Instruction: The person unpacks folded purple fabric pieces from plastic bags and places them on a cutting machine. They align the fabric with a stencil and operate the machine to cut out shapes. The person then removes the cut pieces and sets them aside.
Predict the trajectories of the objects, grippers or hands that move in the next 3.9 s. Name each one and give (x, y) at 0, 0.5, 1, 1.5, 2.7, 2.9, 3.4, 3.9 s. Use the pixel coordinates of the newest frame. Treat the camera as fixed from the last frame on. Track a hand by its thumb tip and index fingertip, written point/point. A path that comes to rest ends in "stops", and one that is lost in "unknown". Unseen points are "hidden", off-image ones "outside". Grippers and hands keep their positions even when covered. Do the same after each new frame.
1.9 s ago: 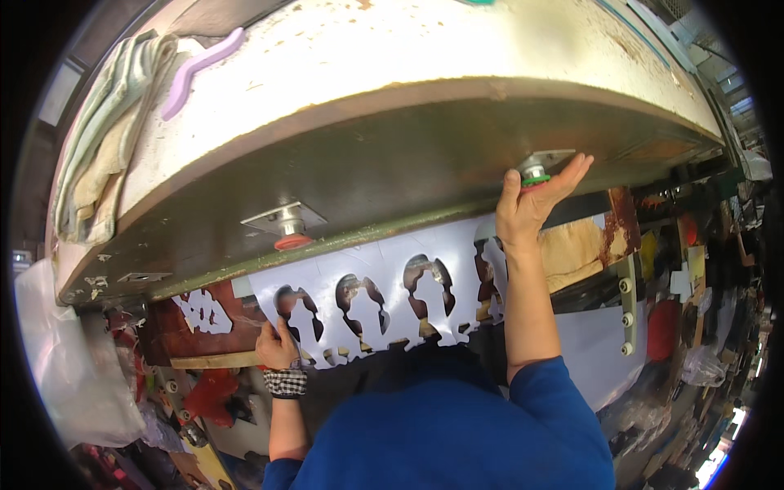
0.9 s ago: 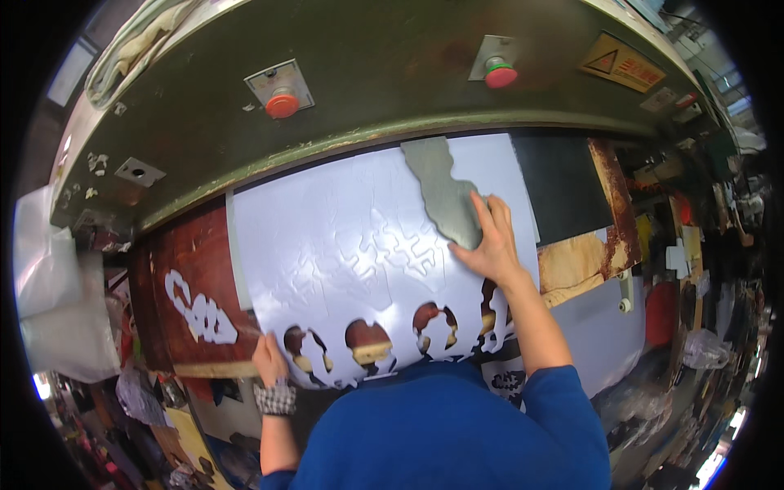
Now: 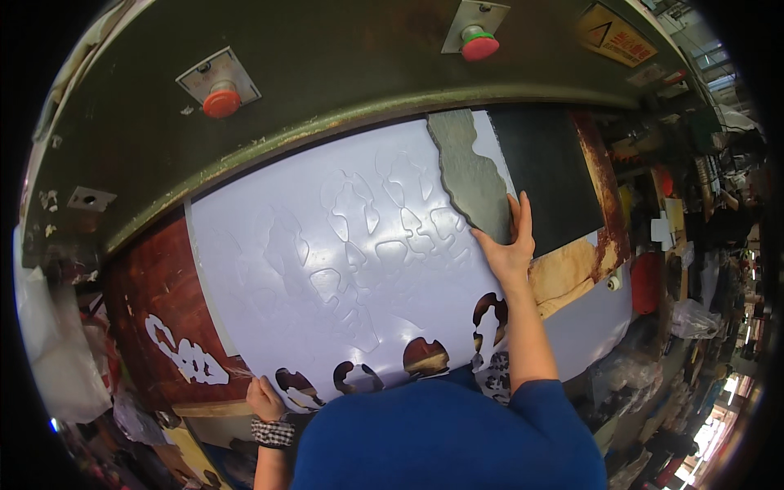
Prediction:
purple fabric sheet: (355, 257) (339, 232) (335, 210) (335, 203) (386, 242) (404, 228) (384, 275) (362, 262)
gray sole-shaped cutting die: (472, 175) (454, 122) (454, 122) (454, 122) (554, 224) (550, 235) stops
bunch of purple cut-out pieces: hidden hidden hidden hidden hidden hidden (360, 104) (311, 54)
red-brown wooden sliding table: (361, 263) (351, 229) (356, 208) (388, 186) (343, 219) stops
left hand: (261, 377)/(266, 383) (230, 306)/(235, 315) (205, 251)/(208, 261) (206, 275)/(211, 274) (455, 288)/(464, 276) (446, 284)/(458, 265) (313, 55)/(317, 58) (308, 73)/(317, 64)
right hand: (475, 230)/(521, 191) (462, 87)/(525, 67) (465, 121)/(509, 107) (474, 186)/(479, 189) (519, 281)/(546, 254) (459, 288)/(484, 248) (467, 285)/(471, 286) (493, 285)/(462, 290)

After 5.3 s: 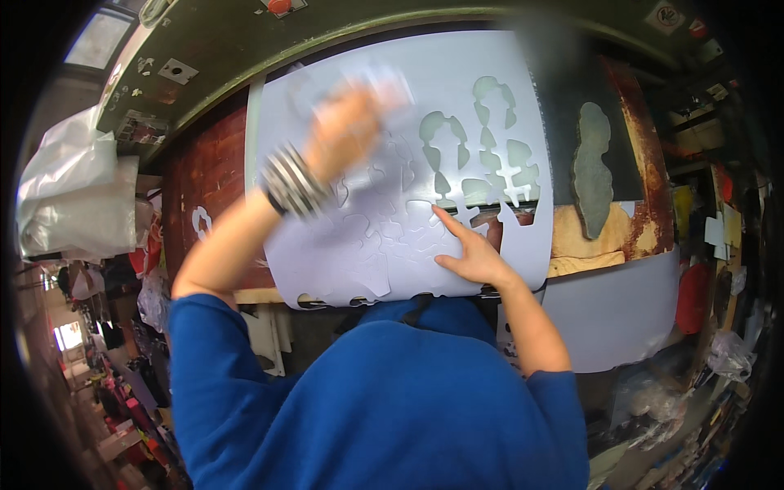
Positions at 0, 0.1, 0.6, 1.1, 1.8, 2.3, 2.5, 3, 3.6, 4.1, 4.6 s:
purple fabric sheet: (402, 184) (399, 173) (396, 169) (406, 160) (397, 173) (394, 172) (385, 176) (366, 182) (370, 178) (399, 158) (378, 167)
bunch of purple cut-out pieces: (368, 98) (381, 179) (386, 187) (388, 181) (272, 26) (360, 204) (352, 194) (230, 56) (315, 221) (189, 134) (148, 159)
left hand: (383, 115)/(406, 95) (415, 251)/(440, 244) (436, 264)/(438, 248) (440, 263)/(445, 242) outside (370, 282)/(385, 267) (367, 249)/(375, 225) (121, 61)/(133, 54) (316, 289)/(324, 279) (94, 175)/(118, 169) (71, 193)/(89, 186)
right hand: (440, 262)/(436, 210) (439, 258)/(433, 206) (456, 225)/(459, 194) (467, 218)/(475, 183) (475, 223)/(493, 188) (403, 262)/(405, 204) (406, 261)/(409, 204) (396, 276)/(391, 244) (350, 280)/(350, 284) (361, 261)/(374, 264) (369, 270)/(369, 260)

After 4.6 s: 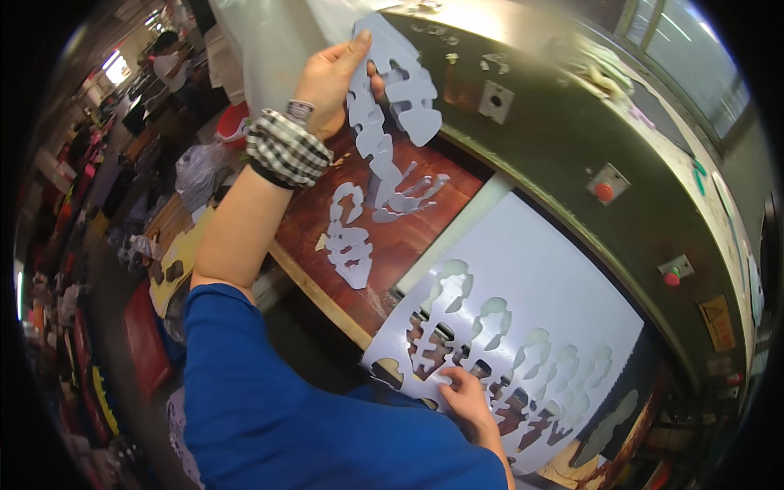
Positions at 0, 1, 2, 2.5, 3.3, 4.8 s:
purple fabric sheet: (514, 331) (505, 338) (524, 328) (535, 321) (472, 392) (449, 419)
gray sole-shaped cutting die: (609, 426) (609, 426) (613, 368) (503, 257) hidden (468, 392)
bunch of purple cut-out pieces: (392, 110) (346, 230) stops
red-brown wooden sliding table: (478, 300) (478, 300) (478, 300) (478, 300) (440, 344) (406, 386)
left hand: (361, 33)/(373, 60) (397, 290)/(412, 274) (447, 289)/(454, 262) (453, 294)/(458, 266) (395, 330)/(382, 332) (330, 393)/(322, 393)
right hand: (441, 385)/(442, 376) (575, 424)/(583, 417) (565, 412)/(602, 404) (469, 296)/(504, 274) (603, 430)/(619, 460) (427, 429)/(471, 422)

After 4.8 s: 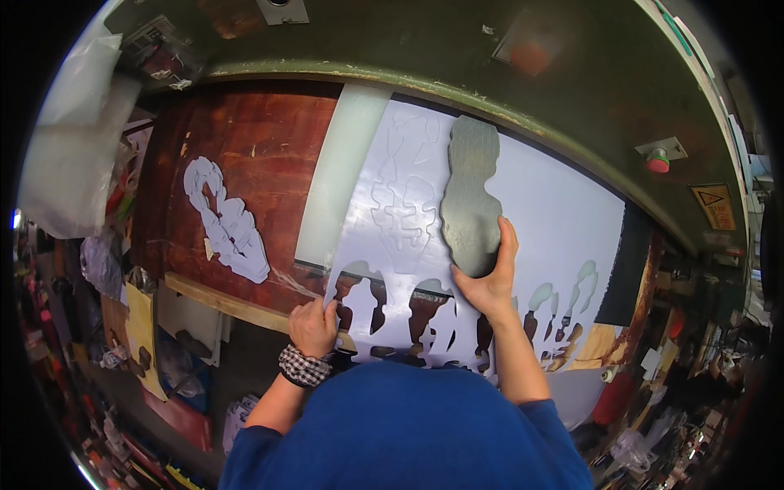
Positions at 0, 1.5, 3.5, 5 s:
purple fabric sheet: (472, 245) (474, 220) (451, 178) (449, 227)
gray sole-shaped cutting die: (472, 196) (457, 160) hidden (555, 198)
red-brown wooden sliding table: (404, 227) (440, 203) (366, 162) (438, 212)
left hand: (333, 302)/(326, 309) (320, 223)/(315, 234) (369, 152)/(365, 165) (284, 269)/(285, 276)
right hand: (460, 264)/(500, 216) (548, 207)/(575, 194) (514, 196)/(553, 171) (519, 219)/(565, 211)

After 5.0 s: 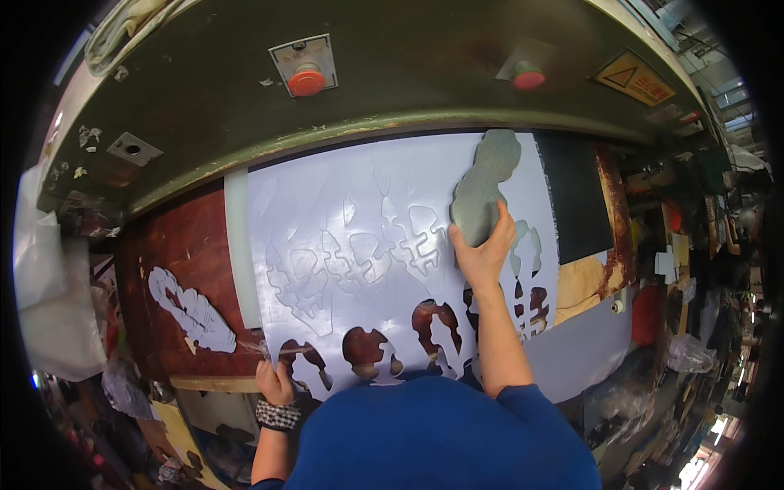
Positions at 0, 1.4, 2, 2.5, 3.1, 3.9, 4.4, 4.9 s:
purple fabric sheet: (398, 257) (356, 239) (356, 285) (395, 325) (402, 275) (376, 264) (415, 283) (438, 284)
gray sole-shaped cutting die: (483, 190) hidden hidden hidden hidden hidden (613, 240) (613, 240)
bunch of purple cut-out pieces: hidden hidden hidden hidden hidden (499, 187) (469, 229) (434, 277)
red-brown wooden sliding table: (374, 263) (300, 248) (311, 240) (374, 245) stops
left hand: (278, 363)/(283, 365) (276, 271)/(278, 277) (311, 343)/(315, 352) (316, 380)/(311, 379) (508, 280)/(513, 266) (450, 134)/(455, 153) outside (454, 322)/(469, 303)
right hand: (454, 230)/(498, 201) (515, 180)/(523, 171) (472, 200)/(499, 168) (513, 230)/(535, 204) (556, 243)/(574, 224) (506, 281)/(533, 253) (503, 328)/(511, 316) (495, 328)/(494, 336)

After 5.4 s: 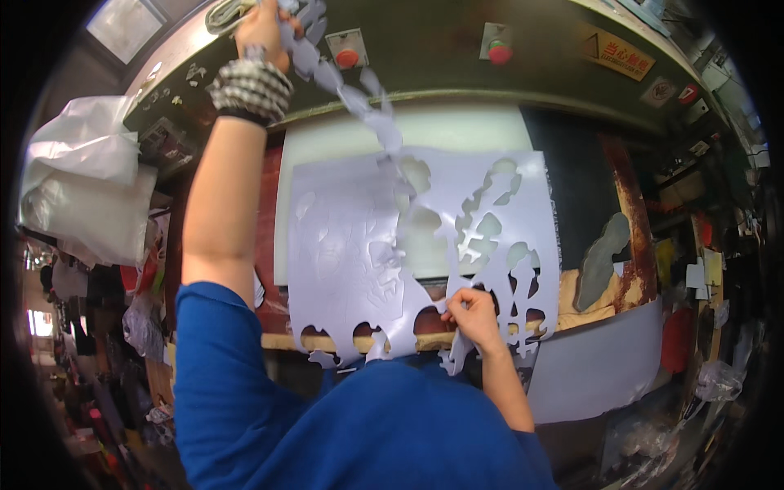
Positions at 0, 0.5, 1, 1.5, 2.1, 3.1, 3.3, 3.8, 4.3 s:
purple fabric sheet: (423, 251) (410, 256) (412, 251) (415, 255) (405, 246) (410, 260) (393, 258) (383, 251) (412, 248)
bunch of purple cut-out pieces: (337, 73) (273, 83) (365, 248) (252, 110) (323, 260) (148, 156) (146, 194) (156, 199) (243, 264)
left hand: (269, 7)/(281, 20) outside (372, 314)/(388, 298) (171, 89)/(190, 90) (325, 316)/(341, 301) (51, 164)/(78, 168) (78, 188)/(98, 202) (133, 203)/(132, 201) (265, 295)/(262, 277)
right hand: (448, 300)/(450, 310) (412, 311)/(422, 303) (410, 300)/(407, 308) (409, 306)/(415, 309) (360, 321)/(361, 323) (362, 304)/(374, 309) (373, 316)/(376, 311) (434, 287)/(432, 282) (508, 278)/(507, 272)

